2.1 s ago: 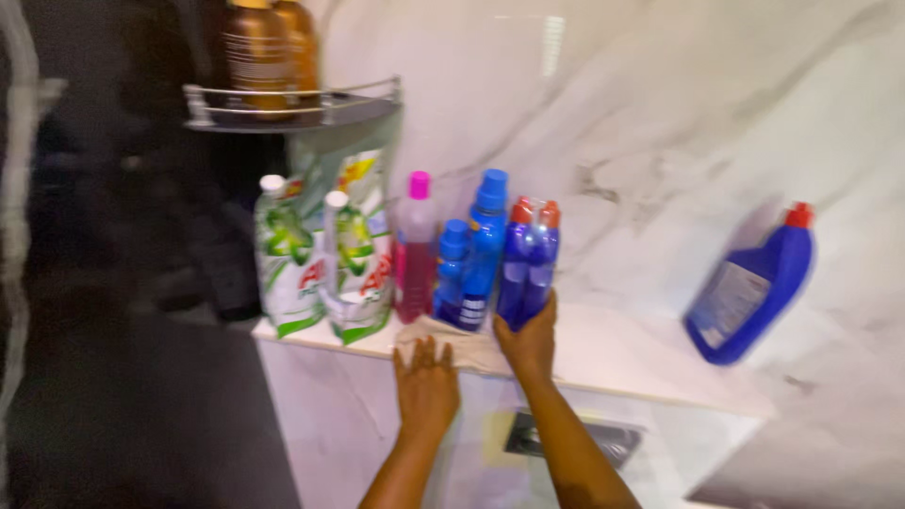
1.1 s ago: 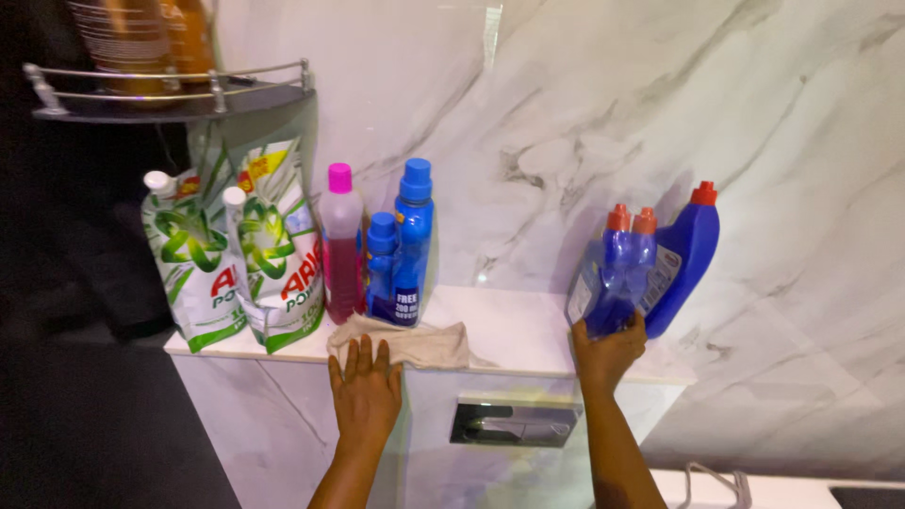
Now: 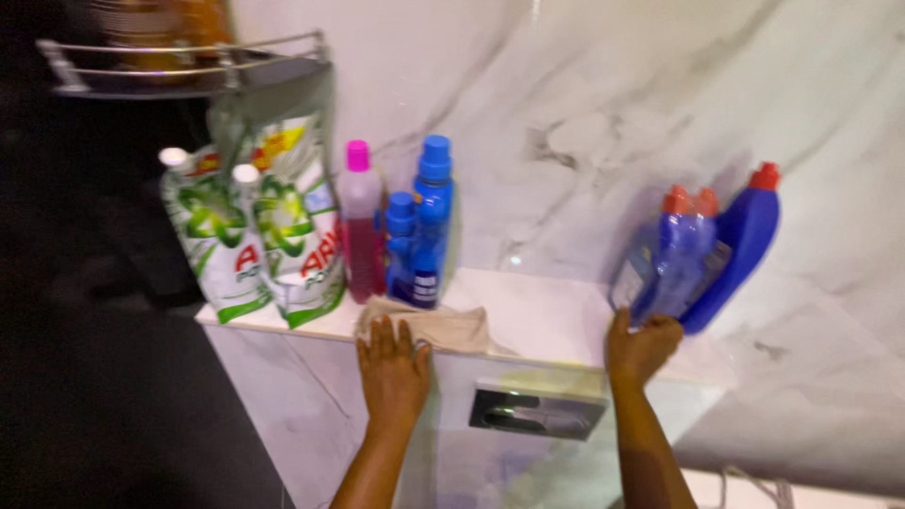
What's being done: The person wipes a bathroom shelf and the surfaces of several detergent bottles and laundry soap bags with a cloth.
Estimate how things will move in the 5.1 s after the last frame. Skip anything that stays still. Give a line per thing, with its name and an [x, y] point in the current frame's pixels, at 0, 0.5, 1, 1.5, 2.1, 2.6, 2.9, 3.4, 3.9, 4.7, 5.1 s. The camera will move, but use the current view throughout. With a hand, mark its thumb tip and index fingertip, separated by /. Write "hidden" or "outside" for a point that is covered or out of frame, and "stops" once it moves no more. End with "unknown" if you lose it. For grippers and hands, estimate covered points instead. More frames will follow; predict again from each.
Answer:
bright blue detergent bottle with small bonus bottle attached: [421, 229] [421, 229] [431, 212] [495, 238] [499, 234] [501, 244] [500, 243] [499, 234] [510, 243] [501, 234] [518, 234]
beige cloth: [424, 327] [426, 332] [557, 294] [552, 264] [519, 276] [508, 276] [500, 312] [541, 290] [522, 316] [519, 255] [538, 310]
left hand: [424, 345]/[398, 322] [424, 328]/[394, 287] [467, 203]/[411, 151] [521, 210]/[491, 167] [505, 209]/[498, 183] [499, 207]/[498, 183] [498, 209]/[498, 183] [535, 211]/[500, 182] [476, 266]/[468, 240] [483, 276]/[468, 243] [520, 294]/[478, 248]
right hand: [622, 310]/[655, 319] [438, 350]/[429, 327] [575, 312]/[571, 313] [546, 265]/[557, 260] [525, 271]/[520, 255] [548, 218]/[518, 215] [537, 256]/[514, 254] [460, 318]/[488, 294] [508, 284]/[525, 247] [518, 246]/[538, 229] [530, 318]/[542, 300]

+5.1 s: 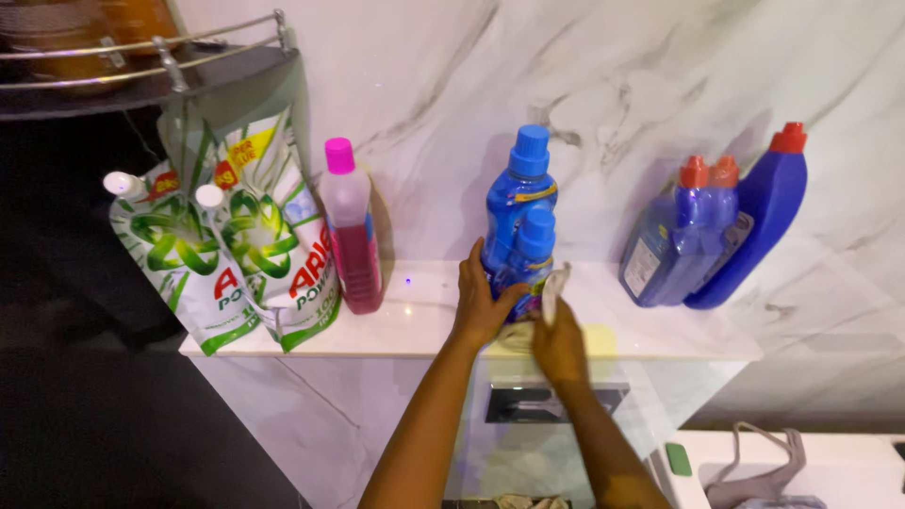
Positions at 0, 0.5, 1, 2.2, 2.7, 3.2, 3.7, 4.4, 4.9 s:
bright blue detergent bottle with small bonus bottle attached: [520, 226] [609, 229] [615, 216] [603, 228] stops
pink cleaner bottle with pink cap: [351, 228] [351, 228] [351, 228] [436, 238] [415, 261] [433, 243] [456, 248] [435, 247] [445, 258]
beige cloth: [544, 304] [630, 347] [634, 350] [529, 297] [429, 192] [475, 145] [490, 297] [467, 282] [458, 177]
left hand: [526, 289]/[476, 243] [620, 294]/[552, 264] [628, 277]/[558, 252] [445, 284]/[400, 239] [416, 285]/[419, 242] [449, 300]/[420, 245] [458, 299]/[414, 245] [444, 303]/[414, 243] [457, 307]/[432, 241]
right hand: [538, 313]/[548, 292] [651, 365]/[652, 343] [644, 353]/[648, 340] [546, 300]/[557, 282] [407, 251]/[417, 197] [492, 178]/[486, 184] [524, 230]/[496, 239] [476, 286]/[485, 258] [477, 154]/[456, 146]

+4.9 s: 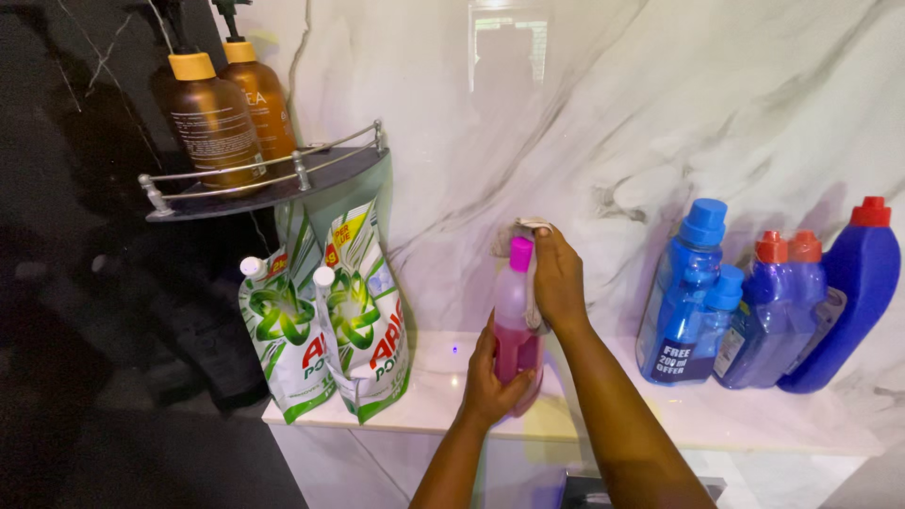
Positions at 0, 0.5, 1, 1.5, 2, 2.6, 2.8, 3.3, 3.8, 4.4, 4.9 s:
pink cleaner bottle with pink cap: [516, 322] [515, 310] [510, 306] [587, 307] [628, 292] [595, 299] stops
beige cloth: [526, 247] [544, 327] [536, 370] [592, 441] [604, 444] [591, 411] [531, 348] [491, 344] [508, 386] [520, 355] [506, 342]
left hand: [527, 372]/[501, 307] [533, 370]/[496, 306] [535, 364]/[487, 303] [611, 360]/[550, 302] [649, 350]/[580, 292] [498, 378]/[484, 364] [451, 351]/[452, 335] [446, 356]/[455, 348] [446, 353]/[450, 345] [500, 380]/[494, 361] [502, 345]/[494, 336]
right hand: [543, 227]/[523, 221] [560, 290]/[539, 278] [541, 342]/[536, 336] [614, 454]/[618, 413] [610, 461]/[614, 420] [613, 392]/[604, 375] [529, 375]/[527, 334] [447, 376]/[439, 344] [454, 425]/[445, 402] [546, 393]/[530, 371] [524, 365]/[517, 336]

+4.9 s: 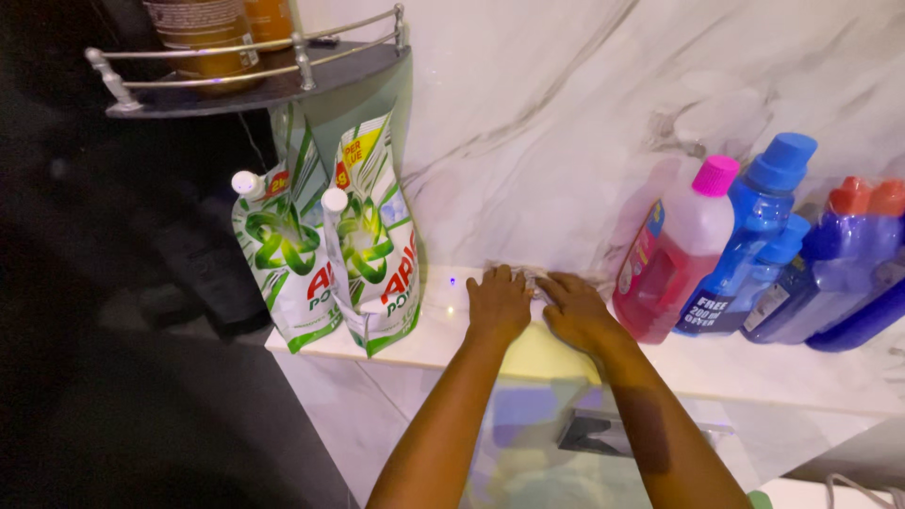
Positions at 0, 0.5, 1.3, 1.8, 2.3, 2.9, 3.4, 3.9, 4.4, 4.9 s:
beige cloth: [532, 284] [548, 281] [489, 345] [498, 277] [492, 266] [591, 351] [755, 368] [799, 365] [643, 358] [428, 344]
left hand: [529, 288]/[519, 277] [532, 291]/[518, 279] [475, 355]/[435, 345] [478, 286]/[449, 266] [478, 281]/[451, 258] [608, 385]/[557, 337] [764, 418]/[719, 354] [782, 400]/[759, 347] [611, 378]/[611, 347] [405, 372]/[402, 343]
right hand: [549, 309]/[542, 279] [547, 315]/[539, 284] [500, 387]/[492, 344] [498, 311]/[491, 279] [490, 298]/[485, 270] [610, 386]/[605, 346] [763, 405]/[766, 368] [809, 398]/[816, 365] [653, 387]/[654, 357] [440, 370]/[426, 342]

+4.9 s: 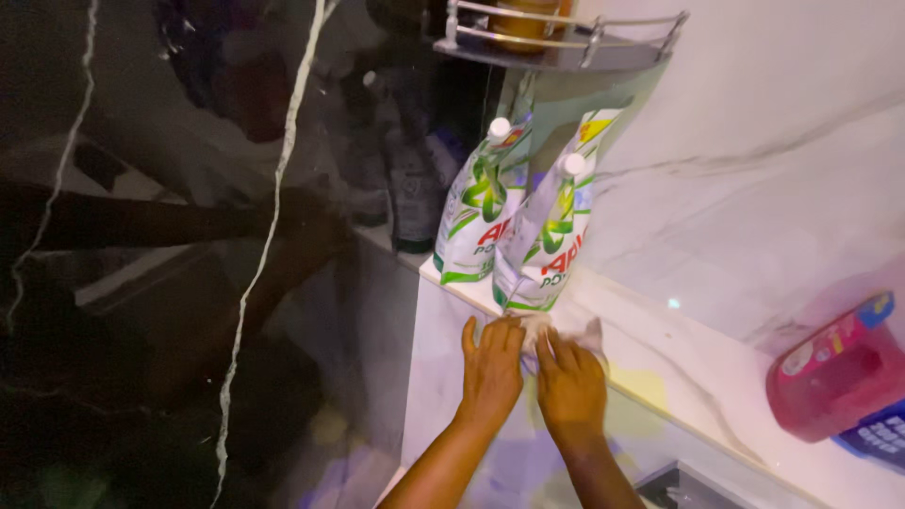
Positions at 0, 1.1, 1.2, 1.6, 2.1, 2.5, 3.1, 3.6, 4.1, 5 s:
beige cloth: [544, 336] [661, 344] [659, 350] [661, 356] [653, 395] [655, 397] [742, 297] [688, 289] [716, 251] [728, 420]
white and green Ariel detergent pouch: [549, 226] [549, 226] [549, 226] [549, 226] [560, 219] [558, 223] [710, 281] [708, 281] [692, 255] [696, 265]
left hand: [512, 351]/[520, 325] [649, 338]/[634, 309] [649, 340]/[635, 308] [645, 351]/[629, 322] [560, 279]/[497, 225] [559, 260]/[507, 221] [649, 316]/[638, 279] [602, 302]/[623, 308] [621, 296]/[627, 280] [682, 344]/[624, 266]
right hand: [545, 365]/[543, 334] [675, 339]/[693, 325] [673, 346]/[690, 330] [673, 364]/[687, 346] [694, 401]/[695, 383] [699, 396]/[699, 386] [823, 304]/[841, 284] [628, 307]/[651, 271] [656, 269]/[710, 231] [778, 456]/[774, 422]

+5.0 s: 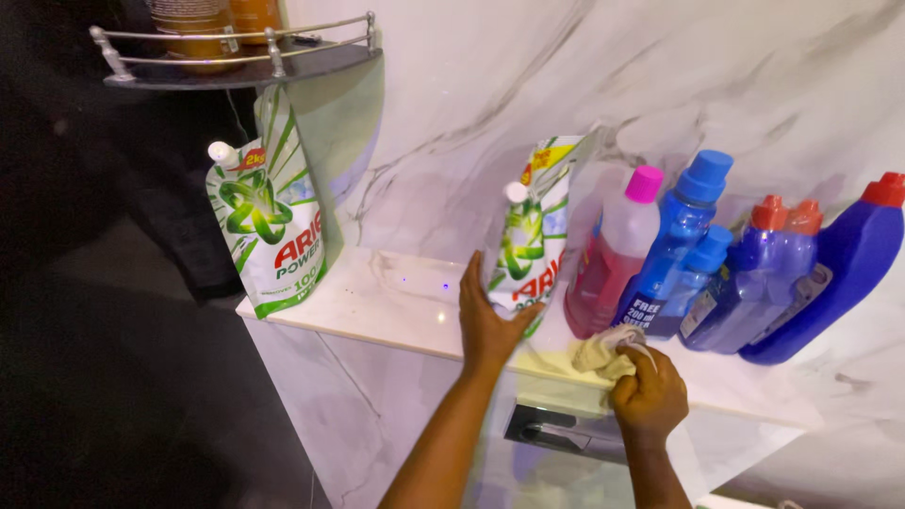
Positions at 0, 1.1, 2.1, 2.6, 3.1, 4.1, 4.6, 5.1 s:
beige cloth: [594, 358] [548, 396] [381, 258] [428, 276] [443, 277] [427, 307] [544, 210] hidden
white and green Ariel detergent pouch: [530, 238] [588, 252] stops
white and green Ariel detergent pouch: [267, 215] [267, 215] [284, 217] [348, 224] [433, 237] [438, 242] [440, 247] [428, 251]
left hand: [542, 307]/[475, 253] [423, 340]/[408, 315] [331, 277]/[257, 251] [374, 281]/[314, 251] [424, 322]/[392, 271] [401, 313]/[392, 266] [413, 298]/[401, 263] [355, 376]/[314, 339]
right hand: [635, 372]/[625, 346] [583, 414]/[559, 387] [358, 306]/[353, 271] [431, 320]/[416, 302] [430, 333]/[434, 289] [381, 364]/[411, 310] [515, 227]/[540, 207] [492, 276]/[484, 276]

